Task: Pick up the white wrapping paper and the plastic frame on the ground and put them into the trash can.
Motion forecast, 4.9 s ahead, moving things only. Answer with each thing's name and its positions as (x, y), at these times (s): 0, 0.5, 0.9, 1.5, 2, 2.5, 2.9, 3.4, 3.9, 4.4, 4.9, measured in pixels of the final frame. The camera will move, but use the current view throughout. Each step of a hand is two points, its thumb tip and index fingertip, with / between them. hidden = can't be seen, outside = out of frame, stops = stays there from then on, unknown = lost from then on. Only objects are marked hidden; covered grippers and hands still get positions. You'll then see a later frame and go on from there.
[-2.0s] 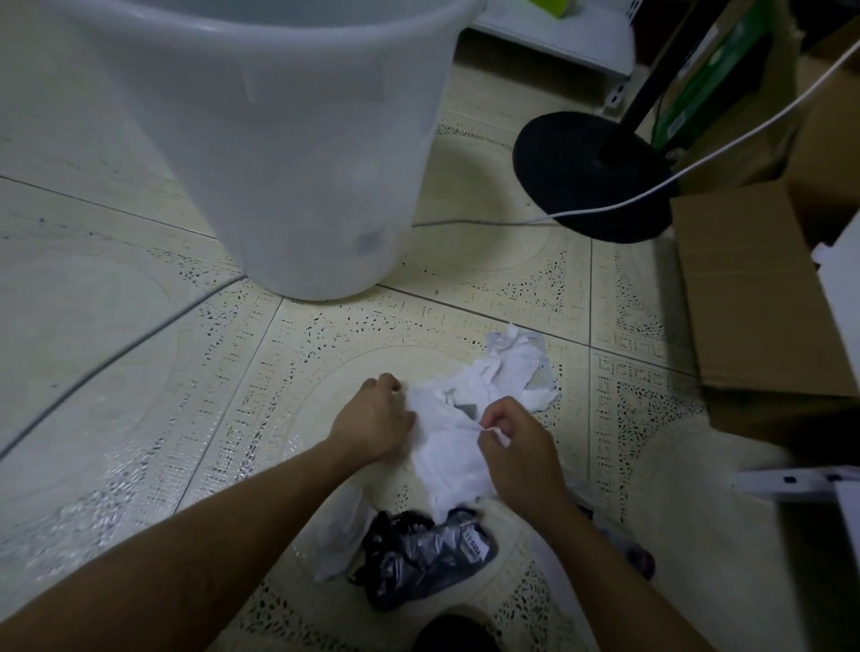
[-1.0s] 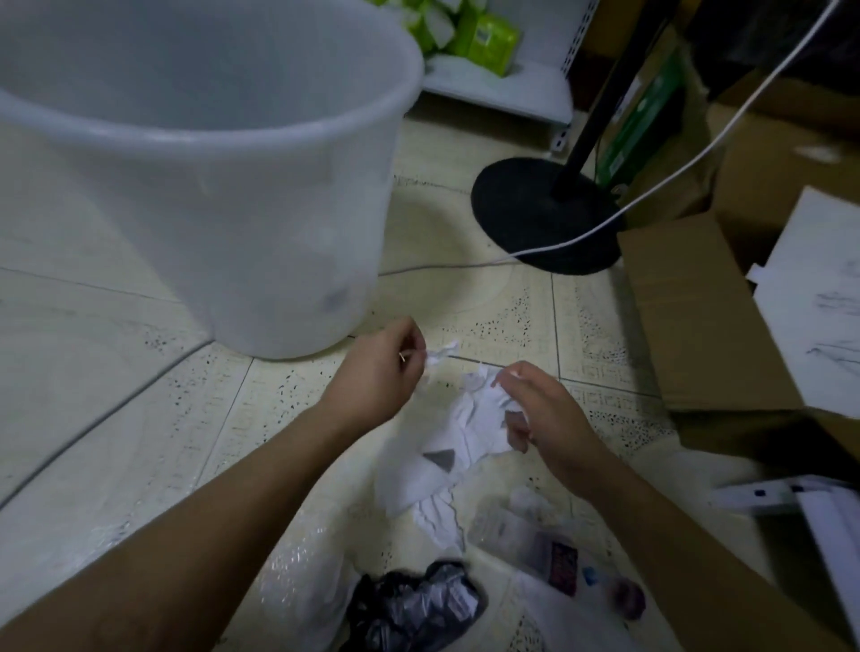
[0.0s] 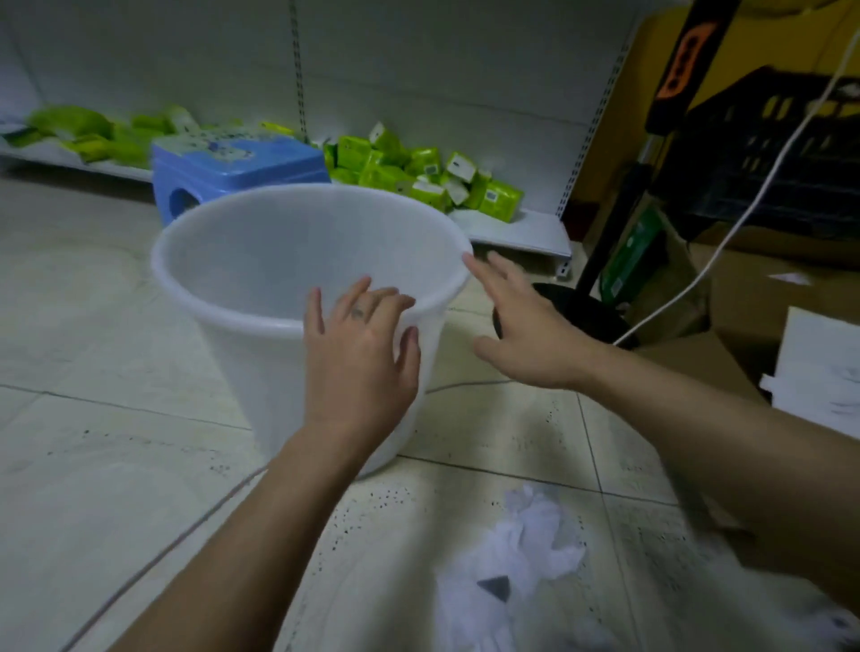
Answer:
white wrapping paper sheet: (466, 601) (466, 601) (469, 597) (462, 592) (466, 593) (478, 579) (483, 574) (424, 494) (499, 411) (436, 281) hidden
crumpled white wrapping paper: (540, 534) (540, 534) (540, 534) (540, 534) (540, 534) (540, 534) (540, 534) (559, 536) (621, 496) (573, 528) (573, 528)
left hand: (410, 332)/(409, 306) (455, 605)/(445, 562) (452, 605)/(432, 577) (418, 590)/(420, 591) (413, 582)/(409, 595) (440, 583)/(433, 610) (445, 581)/(443, 617) (378, 505)/(379, 525) (464, 395)/(457, 408) (366, 245)/(364, 250) (338, 243)/(319, 211)
right hand: (473, 341)/(465, 253) (522, 603)/(513, 580) (501, 595)/(488, 568) (513, 584)/(513, 586) (536, 564)/(527, 573) (497, 579)/(493, 589) (497, 582)/(497, 592) (525, 593)/(533, 609) (574, 560)/(583, 577) (476, 263)/(468, 257) (531, 298)/(517, 269)

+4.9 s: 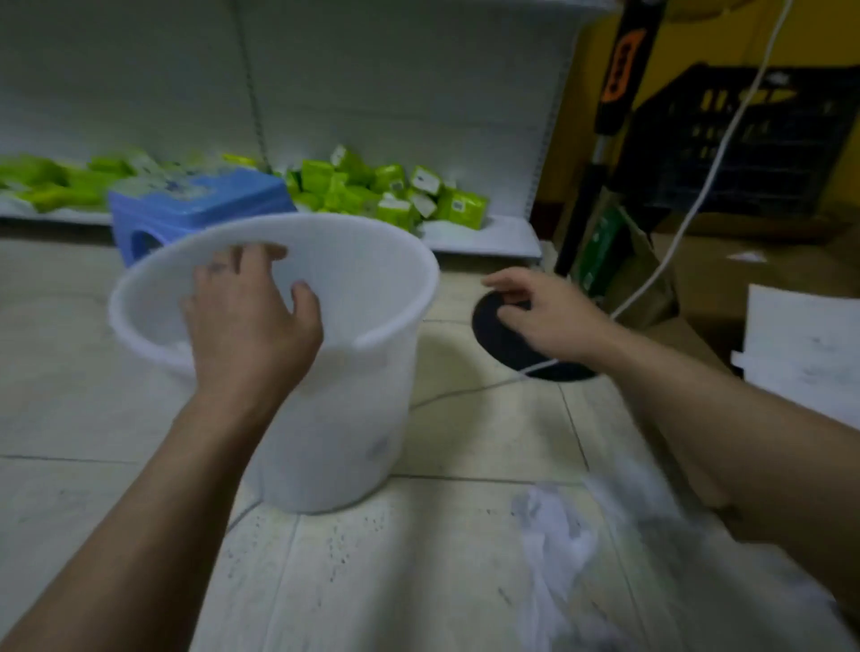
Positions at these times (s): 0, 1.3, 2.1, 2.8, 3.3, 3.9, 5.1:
crumpled white wrapping paper: (555, 535) (560, 534) (534, 561) (574, 549) (551, 556) (550, 578) (379, 299)
white plastic frame: hidden hidden hidden hidden (472, 551) (525, 519) (507, 462)
left hand: (298, 279)/(277, 248) (527, 537)/(531, 502) (540, 569)/(513, 542) (457, 513)/(467, 515) (476, 544)/(470, 527) (484, 531)/(499, 524) (419, 363)/(431, 343)
right hand: (498, 310)/(482, 282) (627, 546)/(618, 526) (532, 562)/(535, 566) (565, 548)/(550, 535) (531, 557)/(524, 560) (516, 594)/(528, 589) (474, 324)/(459, 297)

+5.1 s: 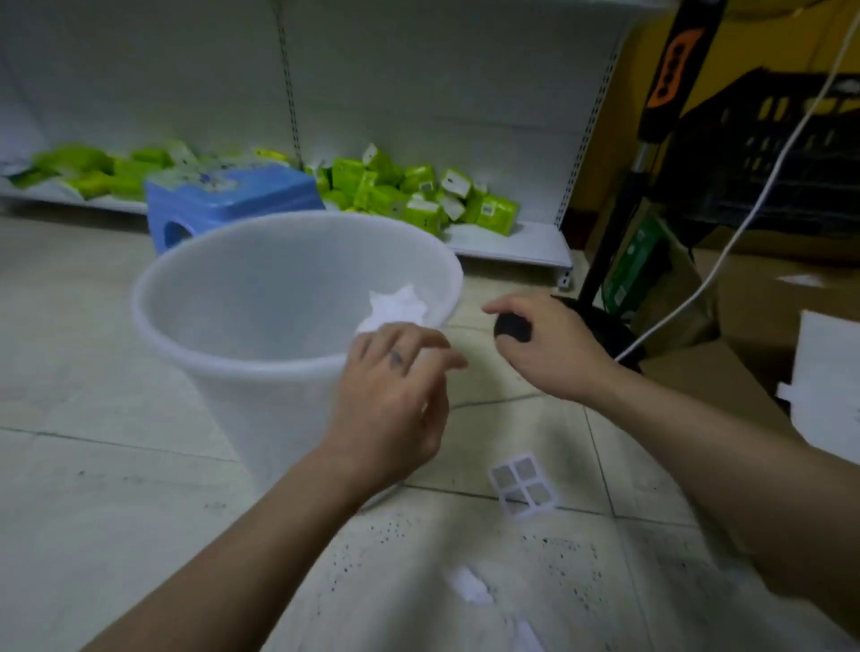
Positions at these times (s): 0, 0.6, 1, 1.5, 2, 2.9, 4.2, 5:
white plastic frame: (521, 485) (521, 485) (521, 539) (533, 527) (393, 221) hidden hidden hidden
long crumpled white paper: (528, 636) (528, 636) (528, 636) (528, 636) outside outside (506, 332) hidden
thin white paper wad: outside outside outside outside outside outside (456, 297) hidden
small white paper scrap: (469, 585) (480, 594) (459, 527) (466, 417) (310, 250) hidden hidden hidden
left hand: (435, 377)/(449, 357) (472, 609)/(489, 574) (458, 525)/(444, 539) (473, 427)/(484, 417) (352, 290)/(320, 220) outside (460, 337)/(448, 287) (520, 577)/(508, 528)
right hand: (496, 338)/(482, 308) (517, 539)/(516, 497) (515, 597)/(521, 562) (529, 530)/(534, 550) (393, 273)/(400, 235) outside/(534, 645) (528, 318)/(530, 293) (558, 587)/(549, 506)

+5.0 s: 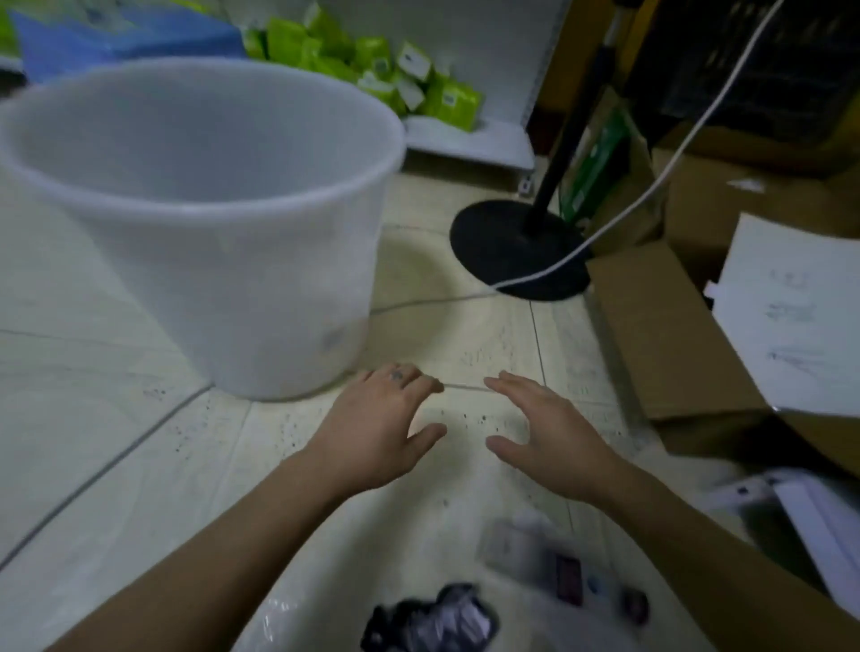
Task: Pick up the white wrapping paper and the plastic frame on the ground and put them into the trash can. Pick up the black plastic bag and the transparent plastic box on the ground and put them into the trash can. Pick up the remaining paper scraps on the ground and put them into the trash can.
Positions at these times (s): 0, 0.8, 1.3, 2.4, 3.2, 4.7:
black plastic bag: (430, 622) (437, 582) (483, 347) hidden hidden hidden
clear plastic bottle with purple label: (560, 573) (531, 550) (588, 381) hidden hidden hidden
small crumpled paper scrap: hidden (541, 521) (541, 521) (541, 521) (519, 523) hidden
flat white tissue piece: (584, 643) (584, 643) (584, 643) (584, 643) (661, 547) hidden
left hand: (448, 426)/(441, 390) (444, 579)/(425, 546) (486, 315)/(472, 340) (496, 429)/(494, 389) (514, 527)/(517, 504) (390, 209)/(398, 191)
right hand: (483, 436)/(482, 372) (536, 587)/(544, 530) (567, 354)/(574, 360) (565, 453)/(574, 418) (656, 575)/(657, 553) (433, 210)/(430, 158)

